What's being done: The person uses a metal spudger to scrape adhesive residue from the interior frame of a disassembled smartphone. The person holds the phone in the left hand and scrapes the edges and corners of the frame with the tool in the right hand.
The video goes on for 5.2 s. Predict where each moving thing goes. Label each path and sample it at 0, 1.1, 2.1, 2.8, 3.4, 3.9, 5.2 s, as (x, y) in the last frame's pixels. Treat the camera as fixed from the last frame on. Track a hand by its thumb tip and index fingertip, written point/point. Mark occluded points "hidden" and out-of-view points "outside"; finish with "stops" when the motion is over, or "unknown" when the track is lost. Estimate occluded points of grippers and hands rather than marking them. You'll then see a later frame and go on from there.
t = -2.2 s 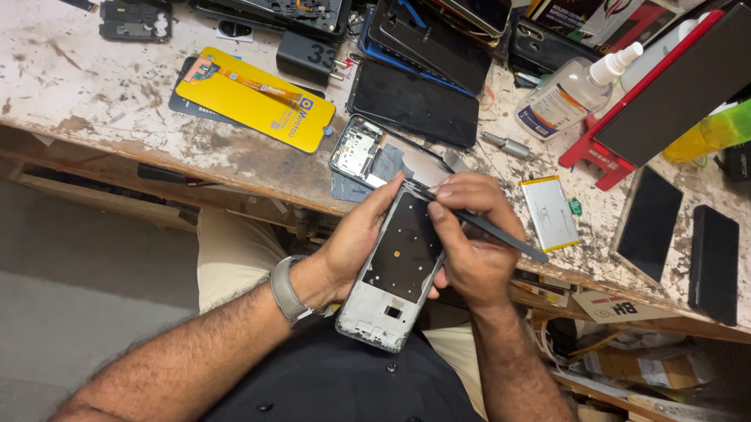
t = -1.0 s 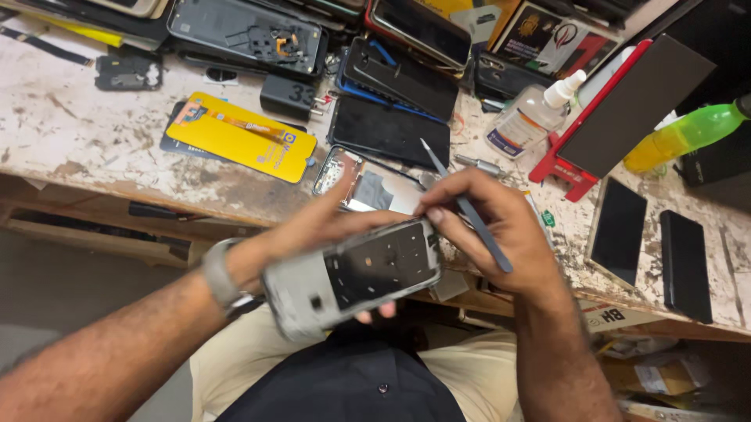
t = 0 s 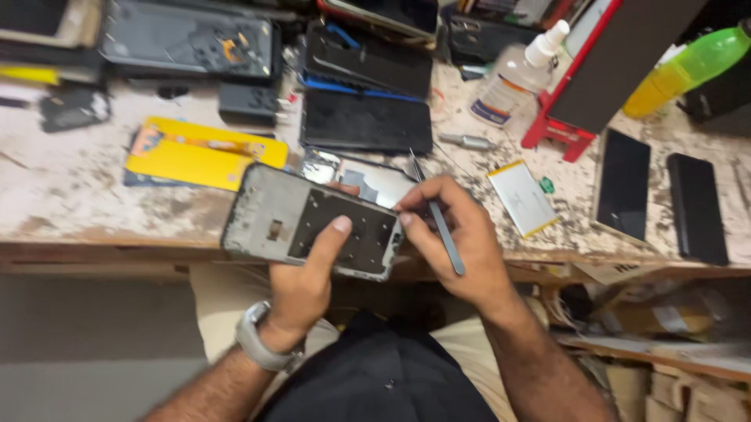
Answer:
silver and black phone frame: (311, 223) (323, 225) (200, 267) (205, 265) (202, 264) (202, 264) (216, 266)
dark metal tweezers (scraping tool): (438, 213) (443, 231) (362, 283) (339, 281) (324, 279) (299, 268) (264, 257)
left hand: (342, 230)/(345, 201) (347, 227)/(352, 200) (221, 261)/(230, 236) (228, 261)/(235, 239) (224, 259)/(232, 237) (225, 258)/(230, 237) (237, 260)/(241, 247)
right hand: (409, 224)/(414, 212) (392, 217)/(416, 216) (329, 269)/(327, 258) (308, 268)/(305, 259) (296, 263)/(287, 254) (272, 260)/(264, 249) (238, 251)/(224, 239)

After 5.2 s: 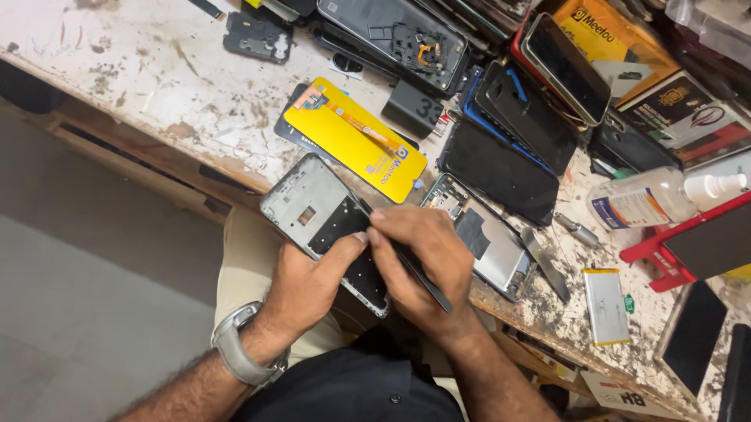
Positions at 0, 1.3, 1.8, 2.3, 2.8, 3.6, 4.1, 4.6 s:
silver and black phone frame: (332, 233) (347, 250) (380, 303) (382, 329) (381, 327) (380, 324) (380, 319) (379, 317)
dark metal tweezers (scraping tool): (406, 258) (407, 236) (473, 299) (444, 343) (447, 341) (444, 340) (436, 328) (438, 332)
left hand: (357, 240)/(360, 228) (366, 257)/(369, 233) (391, 300)/(406, 266) (388, 327)/(375, 248) (385, 326)/(372, 248) (386, 323)/(374, 247) stops
right hand: (377, 236)/(382, 223) (371, 214)/(374, 204) (441, 280)/(450, 257) (415, 305)/(422, 298) (413, 305)/(421, 297) (415, 299)/(421, 292) (410, 287)/(416, 276) (409, 295)/(418, 288)

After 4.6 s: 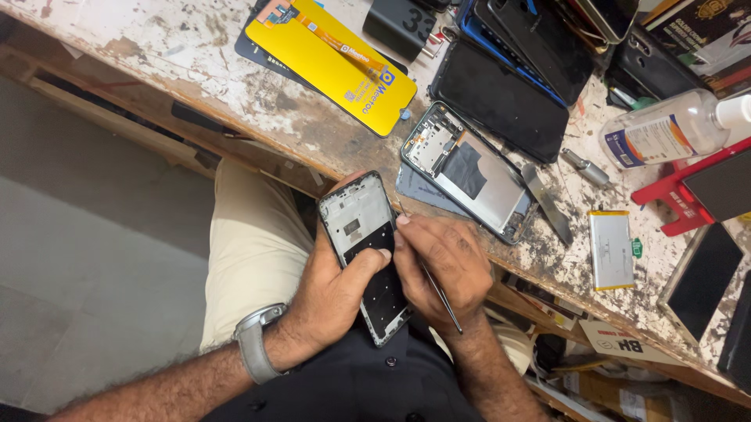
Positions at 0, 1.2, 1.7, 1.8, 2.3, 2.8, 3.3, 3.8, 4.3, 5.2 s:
silver and black phone frame: (366, 257) (365, 256) (365, 254) (364, 255) (366, 256) (366, 260) (349, 269) (336, 275) (346, 278) (346, 277)
dark metal tweezers (scraping tool): (427, 268) (427, 268) (417, 251) (419, 257) (425, 253) (424, 252) (428, 253) (443, 258) (455, 263) (396, 235)
left hand: (376, 257)/(357, 181) (374, 256)/(354, 179) (374, 256)/(355, 180) (374, 255)/(354, 180) (376, 256)/(354, 181) (374, 261)/(356, 187) (355, 264)/(370, 214) (341, 270)/(377, 232) (350, 272)/(381, 225) (356, 268)/(362, 194)
right hand: (397, 232)/(404, 222) (394, 222)/(399, 212) (390, 218)/(395, 206) (392, 219)/(396, 205) (392, 220)/(399, 211) (390, 217)/(397, 207) (393, 220)/(401, 211) (408, 230)/(413, 223) (426, 213)/(420, 203) (393, 214)/(389, 207)

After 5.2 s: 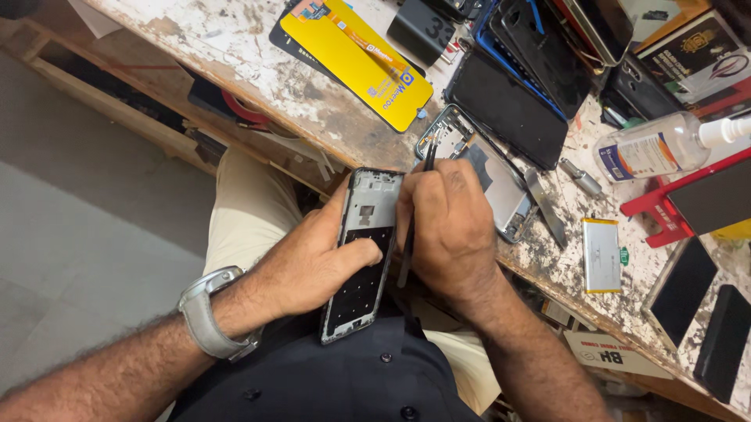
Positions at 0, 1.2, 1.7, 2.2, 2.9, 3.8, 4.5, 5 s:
dark metal tweezers (scraping tool): (415, 215) (488, 262) (490, 255) (488, 253) (481, 253) (463, 248) (455, 243) (462, 245)
left hand: (373, 246)/(380, 177) (359, 186)/(409, 227) (361, 181)/(412, 228) (361, 180)/(411, 226) (360, 182)/(409, 228) (358, 177)/(408, 229) (357, 177)/(407, 234) (354, 176)/(405, 228)
right hand: (411, 196)/(412, 187) (456, 237)/(462, 208) (454, 234)/(457, 224) (451, 232)/(453, 221) (440, 229)/(443, 215) (432, 230)/(437, 215) (423, 228)/(427, 211) (418, 213)/(418, 201)

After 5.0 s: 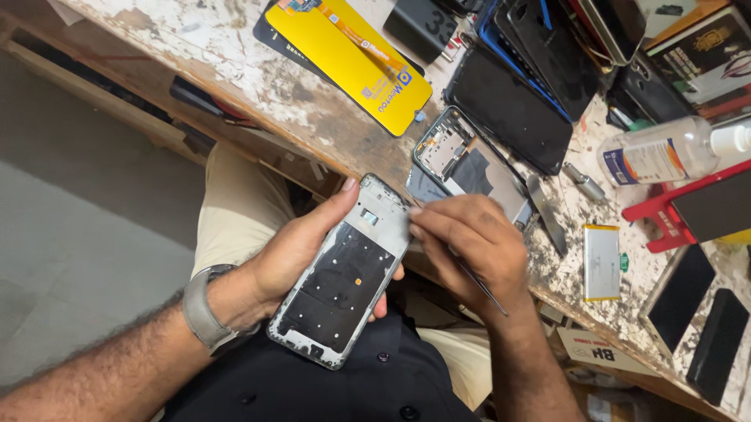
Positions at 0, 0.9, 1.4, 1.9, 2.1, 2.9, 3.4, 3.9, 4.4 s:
silver and black phone frame: (341, 271) (338, 273) (336, 270) (342, 278) (342, 282) (339, 290) (342, 290) (339, 278) (339, 279)
dark metal tweezers (scraping tool): (456, 257) (429, 241) (432, 235) (473, 233) (443, 228) (418, 233) (448, 242) (501, 244) (447, 241)
left hand: (345, 180)/(398, 235) (344, 182)/(391, 249) (334, 175)/(393, 245) (340, 184)/(400, 249) (345, 192)/(398, 254) (352, 201)/(390, 276) (353, 202)/(396, 278) (333, 183)/(397, 239) (340, 191)/(394, 245)
right hand: (411, 221)/(411, 209) (388, 212)/(391, 198) (384, 215)/(389, 200) (427, 201)/(440, 187) (395, 203)/(413, 191) (397, 224)/(402, 213) (411, 219)/(433, 231) (481, 226)/(485, 236) (412, 211)/(434, 214)

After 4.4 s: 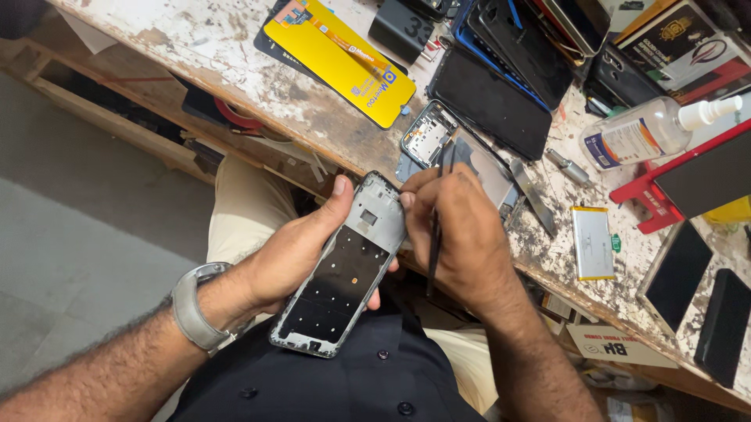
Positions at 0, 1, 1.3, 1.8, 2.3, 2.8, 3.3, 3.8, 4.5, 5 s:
silver and black phone frame: (341, 265) (347, 260) (346, 259) (343, 247) (345, 253) (358, 256) stops
dark metal tweezers (scraping tool): (439, 220) (472, 212) (472, 217) (469, 240) (463, 246) (447, 253) (430, 261) (439, 254) (433, 251) (424, 246)
left hand: (339, 182)/(392, 233) (336, 175)/(396, 225) (333, 172)/(396, 225) (321, 162)/(394, 207) (325, 174)/(389, 215) (335, 185)/(393, 240) (337, 187)/(393, 231) (334, 185)/(393, 231) (333, 187)/(394, 233) (330, 190)/(392, 228)
right hand: (405, 196)/(424, 196) (446, 202)/(458, 212) (436, 198)/(457, 208) (443, 209)/(437, 186) (434, 223)/(438, 209) (419, 224)/(422, 214) (410, 225)/(410, 211) (412, 217)/(418, 211) (407, 216)/(412, 208) (398, 209)/(408, 204)

